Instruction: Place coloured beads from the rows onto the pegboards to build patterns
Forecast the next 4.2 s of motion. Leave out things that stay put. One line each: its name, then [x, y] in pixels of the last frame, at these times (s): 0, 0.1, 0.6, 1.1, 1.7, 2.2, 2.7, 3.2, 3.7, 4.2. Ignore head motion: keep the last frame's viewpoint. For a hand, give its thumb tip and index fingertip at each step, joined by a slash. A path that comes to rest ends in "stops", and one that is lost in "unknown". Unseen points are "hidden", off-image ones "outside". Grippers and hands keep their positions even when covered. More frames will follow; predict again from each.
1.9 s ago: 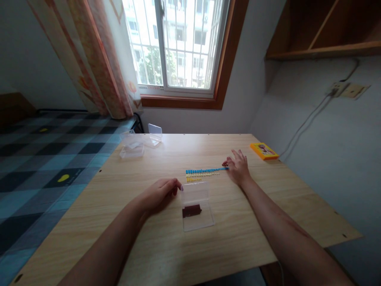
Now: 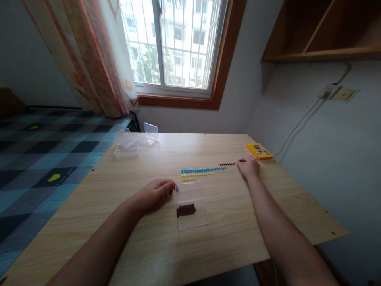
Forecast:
small brown bead: [238, 163] [238, 164] [244, 151] [201, 212] [198, 214] [198, 215] [197, 214] [198, 213] [198, 213] hidden
left hand: [176, 184]/[175, 194] [178, 190]/[174, 197] [179, 201]/[172, 203] [179, 207]/[174, 209] [179, 207]/[177, 209] stops
right hand: [239, 161]/[239, 161] [239, 162]/[239, 162] [245, 151]/[244, 150] [209, 213]/[206, 220] [204, 214]/[201, 221] [207, 217]/[202, 225] [205, 215]/[206, 224] [203, 212]/[202, 219] [204, 212]/[203, 220] [204, 209]/[202, 216]

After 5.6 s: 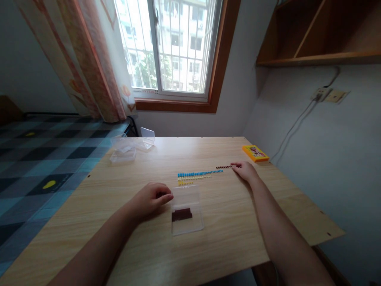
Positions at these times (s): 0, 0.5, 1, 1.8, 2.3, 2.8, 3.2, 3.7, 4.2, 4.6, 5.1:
small brown bead: hidden [231, 167] [231, 167] [234, 161] [202, 212] [191, 228] [192, 230] [193, 228] [196, 224] [193, 213] [193, 213]
left hand: [173, 196]/[169, 203] [173, 193]/[170, 202] [171, 191]/[171, 201] [170, 190]/[171, 199] [175, 208]/[170, 210] [173, 210]/[173, 212] stops
right hand: [233, 167]/[231, 165] [232, 167]/[232, 166] [231, 167]/[231, 165] [235, 161]/[234, 161] [207, 211]/[202, 216] [200, 224]/[194, 235] [207, 225]/[193, 235] [204, 223]/[193, 234] [207, 222]/[196, 229] [203, 215]/[194, 218] [202, 215]/[193, 218]

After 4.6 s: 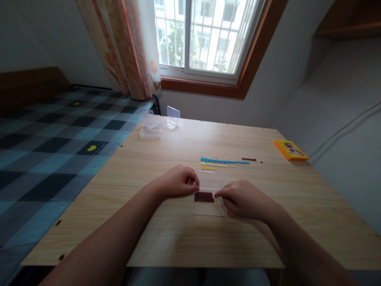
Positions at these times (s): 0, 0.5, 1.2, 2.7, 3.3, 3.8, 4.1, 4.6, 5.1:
small brown bead: [261, 162] [261, 162] [261, 162] [249, 160] [210, 208] [211, 209] [216, 205] [213, 194] [214, 194]
right hand: [225, 200]/[215, 202] [224, 201]/[214, 201] [233, 184]/[222, 184] [250, 161]/[250, 162] [216, 206]/[218, 214] [219, 210]/[218, 218] [225, 206]/[226, 214] [220, 196]/[221, 203] [221, 196]/[218, 202]

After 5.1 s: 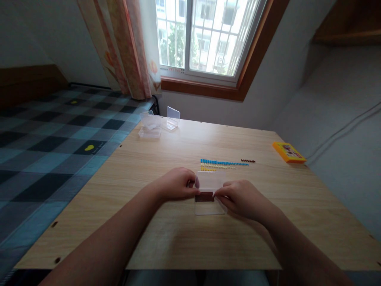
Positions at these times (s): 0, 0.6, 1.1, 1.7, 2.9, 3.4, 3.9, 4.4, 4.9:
left hand: [196, 193]/[197, 193] [197, 193]/[197, 192] [197, 193]/[197, 192] [196, 192]/[197, 192] [197, 193]/[197, 193] [196, 192]/[197, 193] [196, 193]/[197, 192] [198, 187]/[195, 190] [193, 166]/[189, 177]
right hand: [221, 198]/[218, 203] [220, 198]/[222, 206] [218, 200]/[217, 203] [218, 200]/[218, 204] [222, 204]/[219, 212] [219, 204]/[220, 213] [220, 204]/[219, 211] [256, 150]/[252, 159] [244, 153]/[239, 157]

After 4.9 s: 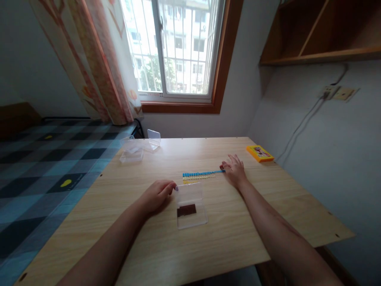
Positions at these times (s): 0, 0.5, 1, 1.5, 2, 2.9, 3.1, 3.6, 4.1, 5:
small brown bead: hidden hidden hidden [238, 164] [238, 159] [196, 221] [197, 222] [200, 219] [197, 206] [198, 205]
left hand: [175, 184]/[174, 195] [173, 183]/[174, 193] [173, 184]/[173, 195] [173, 185]/[173, 196] [175, 187]/[174, 197] [179, 209]/[171, 210] [179, 209]/[172, 210] [181, 209]/[182, 208] stops

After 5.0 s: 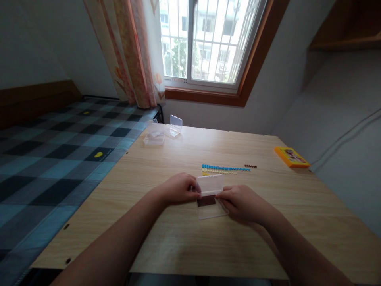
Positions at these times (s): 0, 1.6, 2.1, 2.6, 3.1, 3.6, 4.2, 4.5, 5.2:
small brown bead: hidden hidden [247, 163] [263, 165] [259, 159] [214, 207] [217, 209] [219, 200] [216, 196]
left hand: [198, 198]/[198, 198] [200, 188]/[197, 191] [200, 186]/[196, 188] [201, 185]/[197, 188] [200, 189]/[199, 188] [198, 191]/[201, 189] [199, 192]/[200, 194] stops
right hand: [221, 201]/[220, 207] [253, 159]/[248, 162] [256, 158]/[250, 158] [265, 165]/[264, 164] [259, 162]/[256, 162] [220, 209]/[212, 214] [229, 208]/[216, 213] [227, 201]/[218, 204] [226, 197]/[216, 199]

